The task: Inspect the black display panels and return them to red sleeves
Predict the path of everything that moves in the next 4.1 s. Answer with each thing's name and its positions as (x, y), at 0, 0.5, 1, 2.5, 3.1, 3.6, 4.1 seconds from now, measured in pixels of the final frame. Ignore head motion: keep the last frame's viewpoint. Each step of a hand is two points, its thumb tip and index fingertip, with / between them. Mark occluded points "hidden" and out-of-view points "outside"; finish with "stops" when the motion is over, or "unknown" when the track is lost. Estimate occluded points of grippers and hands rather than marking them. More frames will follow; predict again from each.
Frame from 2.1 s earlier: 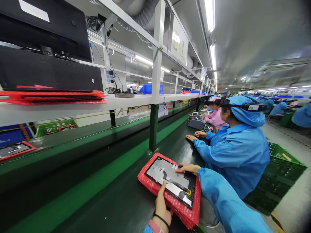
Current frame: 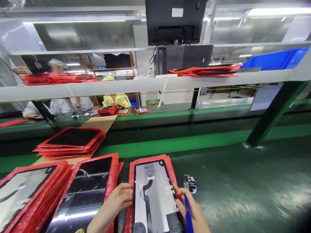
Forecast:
black display panel with clear film: (155, 199) (154, 183) (144, 164) (146, 161) (149, 159) (156, 157) (138, 152)
red bubble sleeve: (154, 197) (150, 183) stops
stack of panels in red sleeves: (154, 204) (150, 186) stops
blue pen: hidden (208, 198) (200, 189) (189, 176) (190, 166) (197, 180) (189, 182)
left hand: (135, 188)/(132, 186) (148, 169)/(145, 158) (135, 151)/(126, 140) (135, 155)/(132, 146) (145, 169)/(161, 163) (133, 157)/(133, 159) (111, 150)/(113, 152)

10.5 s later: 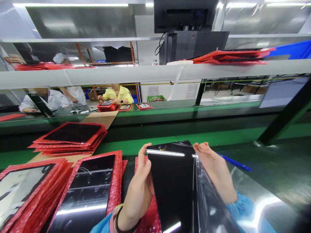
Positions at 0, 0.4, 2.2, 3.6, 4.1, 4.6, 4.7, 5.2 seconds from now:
black display panel with clear film: (174, 193) (176, 193) (168, 212) (84, 209) (70, 225) (59, 228) outside (98, 175)
red bubble sleeve: (152, 210) (152, 210) (167, 201) (91, 204) (85, 211) (78, 213) (74, 217) (80, 204)
blue pen: (231, 161) (225, 157) (217, 184) (206, 226) (103, 201) (87, 208) (105, 192) (215, 213)
left hand: (148, 155)/(147, 144) (148, 152)/(148, 142) (147, 167)/(143, 163) (76, 195)/(80, 185) unknown
right hand: (202, 149)/(209, 146) (199, 147)/(206, 147) (202, 178)/(199, 175) (179, 207)/(175, 195) (96, 206)/(112, 196) (85, 212)/(105, 196) (94, 208)/(113, 192) (186, 194)/(185, 204)

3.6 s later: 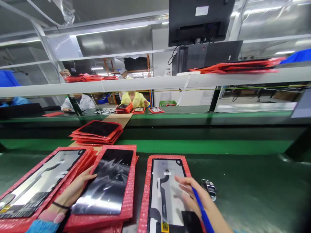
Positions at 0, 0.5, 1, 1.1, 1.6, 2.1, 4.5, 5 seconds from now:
black display panel with clear film: (108, 181) (101, 185) (94, 187) (92, 187) (125, 147) stops
black display panel with clear film: (171, 196) (171, 196) (171, 196) (171, 196) (171, 196) (171, 196) (173, 148) (178, 148)
red bubble sleeve: (110, 183) (102, 188) (97, 189) (95, 189) (123, 145) stops
blue pen: (203, 211) (119, 183) (108, 183) (122, 174) (213, 206) (205, 210) hidden hidden
right hand: (179, 193)/(177, 185) (113, 185)/(125, 180) (106, 186)/(120, 178) (114, 183)/(127, 175) (187, 186)/(187, 196) (181, 206)/(192, 215) unknown

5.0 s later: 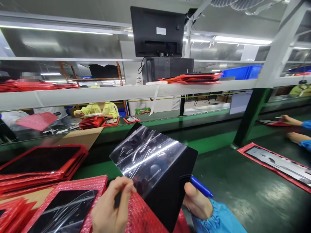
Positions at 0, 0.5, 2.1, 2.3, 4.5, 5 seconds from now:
black display panel with clear film: (155, 172) (138, 169) (122, 185) hidden (159, 184) (161, 186)
blue pen: hidden (198, 188) (198, 207) (194, 208) (204, 174) (199, 171)
left hand: (130, 182)/(131, 186) (101, 167)/(102, 166) (87, 169)/(82, 179) unknown

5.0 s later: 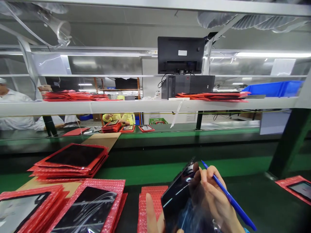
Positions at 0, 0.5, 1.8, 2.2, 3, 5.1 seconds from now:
black display panel with clear film: (186, 202) (184, 207) (179, 220) (180, 218) outside outside
red bubble sleeve: (155, 210) (155, 210) (155, 210) (155, 210) outside outside
blue pen: (229, 195) (226, 191) (223, 186) (213, 189) (230, 225) outside
right hand: (202, 178)/(211, 179) (200, 179)/(209, 180) (197, 178)/(201, 176) (191, 179)/(196, 168) (212, 216)/(207, 209) outside

